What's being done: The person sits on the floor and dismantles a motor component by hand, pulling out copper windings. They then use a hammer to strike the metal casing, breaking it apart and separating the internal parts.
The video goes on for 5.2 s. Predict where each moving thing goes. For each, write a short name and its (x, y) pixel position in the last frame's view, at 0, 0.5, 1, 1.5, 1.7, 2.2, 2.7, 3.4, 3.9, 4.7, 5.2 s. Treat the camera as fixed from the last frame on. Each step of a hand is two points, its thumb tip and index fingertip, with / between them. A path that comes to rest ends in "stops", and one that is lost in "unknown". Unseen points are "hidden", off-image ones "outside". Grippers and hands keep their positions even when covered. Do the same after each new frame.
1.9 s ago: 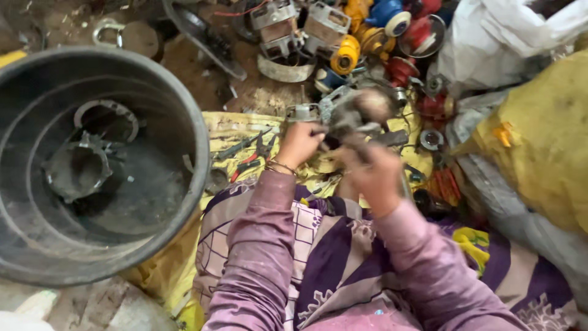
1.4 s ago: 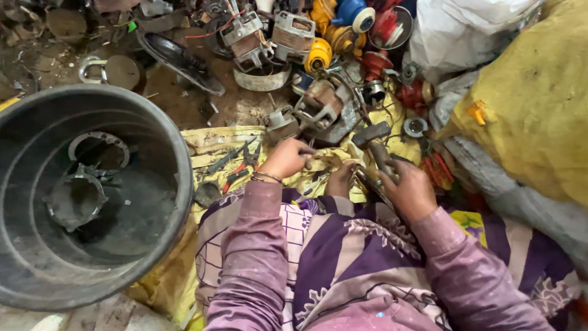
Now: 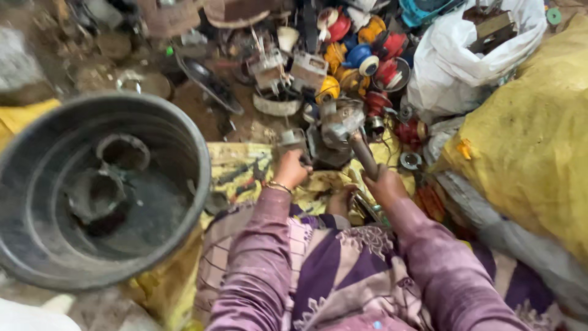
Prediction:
wooden-handled sledge hammer: (360, 147) (493, 154) (561, 232) (547, 243) (541, 232) (532, 226) (529, 230) (378, 146) (445, 150) (434, 140) (367, 141)
electric motor with metal casing: (336, 124) (336, 124) (336, 124) (337, 133) (334, 133) (333, 136) (331, 137) (330, 137) (333, 135) (329, 131) (330, 131)
left hand: (309, 168)/(306, 163) (318, 172)/(311, 169) (307, 153)/(301, 143) (346, 174)/(343, 169) (351, 188)/(348, 168) (335, 164)/(312, 126) (339, 157)/(311, 129) (337, 158)/(309, 127) (340, 158)/(307, 127) (345, 156)/(304, 123) (340, 153)/(306, 128)
right hand: (363, 171)/(373, 172) (450, 182)/(440, 179) (541, 239)/(518, 208) (562, 266)/(509, 222) (567, 259)/(507, 222) (564, 252)/(502, 217) (555, 258)/(489, 218) (379, 160)/(386, 171) (420, 174)/(412, 176) (418, 162)/(408, 176) (372, 154)/(374, 171)

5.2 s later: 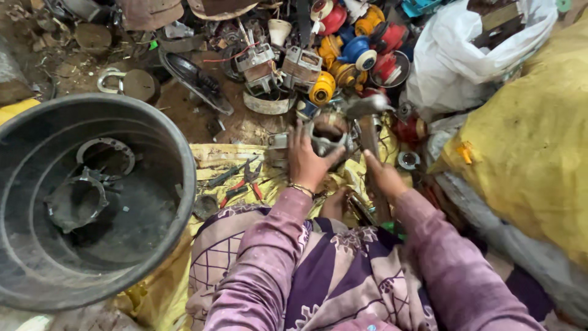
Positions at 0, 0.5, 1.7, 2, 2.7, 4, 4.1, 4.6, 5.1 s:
wooden-handled sledge hammer: (369, 138) (480, 136) (439, 157) (452, 159) (470, 96) (397, 161) (410, 166) (398, 196) (399, 192)
electric motor with metal casing: (330, 131) (326, 132) (324, 131) (330, 136) (334, 133) (337, 145) stops
left hand: (341, 153)/(304, 126) (336, 153)/(303, 130) (345, 174)/(349, 143) (353, 163)/(336, 152) (346, 155)/(306, 126) (324, 164)/(309, 137) (321, 160)/(313, 148) (328, 160)/(329, 161) (314, 189)/(314, 188)
right hand: (374, 152)/(376, 170) (451, 152)/(426, 166) (435, 189)/(405, 194) (449, 195)/(415, 193) (397, 133)/(397, 147) (402, 174)/(395, 197) (410, 179)/(400, 198) (387, 194)/(382, 202) (383, 198)/(384, 208)

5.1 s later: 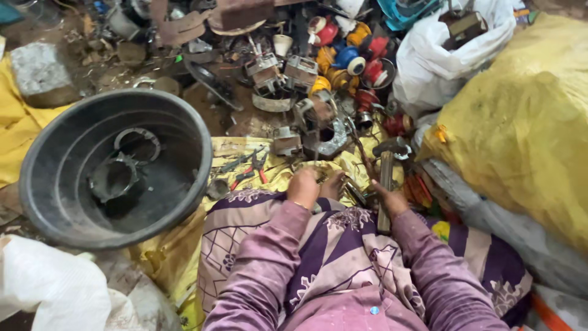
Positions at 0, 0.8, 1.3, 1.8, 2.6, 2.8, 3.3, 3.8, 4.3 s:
wooden-handled sledge hammer: (386, 175) (492, 164) (359, 154) (495, 135) (396, 144) (496, 129) (340, 143) (372, 188) (373, 186)
electric motor with metal casing: (315, 113) (315, 113) (315, 113) (315, 113) (315, 113) (315, 113) (315, 113) (315, 113) (339, 122)
left hand: (311, 174)/(311, 175) (323, 189)/(318, 188) (330, 188)/(318, 186) (324, 192)/(314, 186) (319, 185)/(313, 177) (312, 185)/(308, 183) (310, 186)/(306, 182) (337, 158)/(340, 141) (340, 150)/(342, 140)
right hand: (371, 180)/(374, 191) (449, 192)/(442, 185) (355, 169)/(364, 177) (465, 159)/(453, 167) (392, 161)/(390, 173) (467, 155)/(450, 158) (341, 156)/(351, 162) (371, 175)/(366, 179) (369, 175)/(365, 179)

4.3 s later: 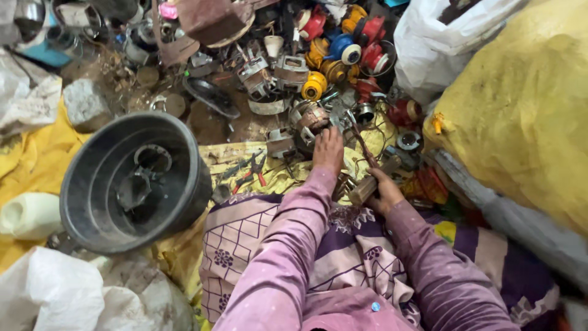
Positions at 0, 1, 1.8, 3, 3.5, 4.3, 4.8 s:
wooden-handled sledge hammer: (375, 180) (371, 176) (366, 178) (403, 123) (345, 133) (339, 130) (484, 83)
electric motor with metal casing: (311, 121) (312, 126) (306, 138) (309, 135) (306, 131) (310, 131) (314, 131)
left hand: (335, 145)/(337, 135) (326, 148)/(317, 142) (319, 159)/(291, 130) (319, 154)/(300, 123) stops
right hand: (369, 168)/(366, 173) (363, 168)/(359, 172) (360, 169)/(356, 173) (377, 165)/(392, 146) (343, 156)/(353, 162) (338, 151)/(347, 165) (399, 108)/(394, 106)

